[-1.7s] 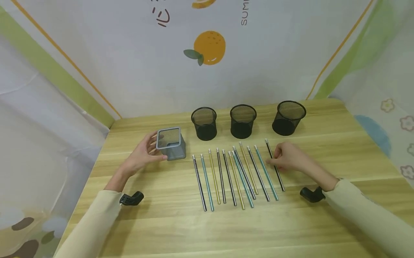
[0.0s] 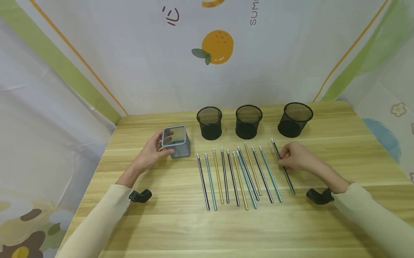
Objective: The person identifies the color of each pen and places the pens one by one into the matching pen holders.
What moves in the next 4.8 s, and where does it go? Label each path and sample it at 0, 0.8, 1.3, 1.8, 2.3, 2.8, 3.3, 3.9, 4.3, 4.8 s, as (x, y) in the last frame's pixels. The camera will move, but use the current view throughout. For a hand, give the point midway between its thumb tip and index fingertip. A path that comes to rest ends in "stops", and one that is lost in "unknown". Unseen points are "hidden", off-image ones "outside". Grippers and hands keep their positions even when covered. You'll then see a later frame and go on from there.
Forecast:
black pencil with white eraser: (283, 166) (288, 155) (293, 142) (303, 130) (312, 123) (319, 114) (326, 104) (338, 98) (342, 94) (334, 99)
right hand: (278, 162) (285, 151) (291, 142) (300, 133) (309, 127) (316, 118) (322, 109) (334, 101) (336, 97) (329, 101)

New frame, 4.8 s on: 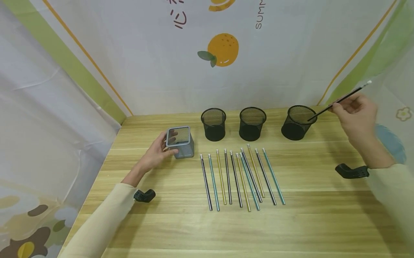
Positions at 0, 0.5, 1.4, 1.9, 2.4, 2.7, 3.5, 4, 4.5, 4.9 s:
black pencil with white eraser: (338, 102) (334, 108) (317, 118) stops
right hand: (333, 104) (328, 111) (315, 125) (307, 134) (294, 141) (288, 146) (279, 154) (273, 159) (271, 161) (267, 164)

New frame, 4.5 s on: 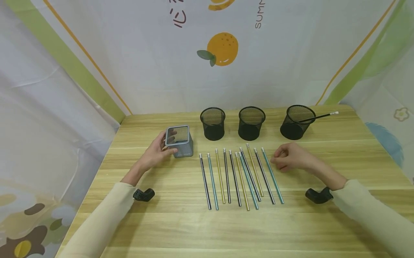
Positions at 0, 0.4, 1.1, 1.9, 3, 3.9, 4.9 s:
teal pencil with white eraser: (272, 175) (272, 175) (274, 176) (277, 174) (278, 158) (275, 141) (285, 120)
right hand: (270, 160) (266, 164) (266, 165) (268, 163) (271, 146) (272, 132) (284, 113)

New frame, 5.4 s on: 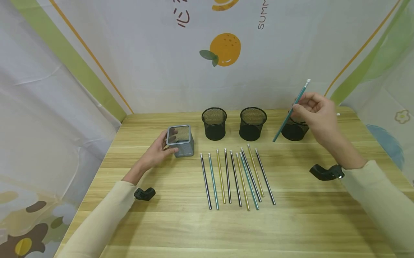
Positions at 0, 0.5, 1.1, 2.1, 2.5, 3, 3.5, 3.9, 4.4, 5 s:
teal pencil with white eraser: (291, 110) (290, 102) (285, 96) (273, 107) (267, 114) (264, 120) stops
right hand: (291, 104) (290, 96) (286, 90) (272, 105) (266, 113) (264, 119) (266, 123) (269, 126) (267, 135) (264, 146)

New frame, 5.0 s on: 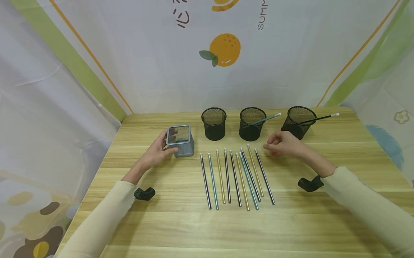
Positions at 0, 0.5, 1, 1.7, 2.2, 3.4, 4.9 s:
dark blue pencil with white eraser: (265, 176) (265, 176) (265, 177) (267, 176) (269, 176) (272, 171) (265, 159)
right hand: (264, 146) (259, 154) (257, 163) (260, 165) (261, 165) (263, 159) (260, 148)

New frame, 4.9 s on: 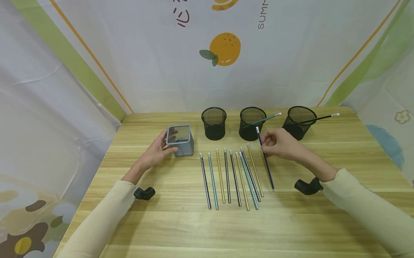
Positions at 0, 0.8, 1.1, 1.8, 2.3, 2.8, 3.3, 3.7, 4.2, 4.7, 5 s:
dark blue pencil with white eraser: (265, 158) (259, 147) (258, 142) (255, 135) (256, 130) (254, 123) (253, 115) (250, 112) (247, 107) (243, 101) (241, 97)
right hand: (260, 147) (256, 137) (255, 135) (256, 128) (257, 123) (256, 117) (254, 110) (251, 107) (248, 102) (243, 95) (241, 91)

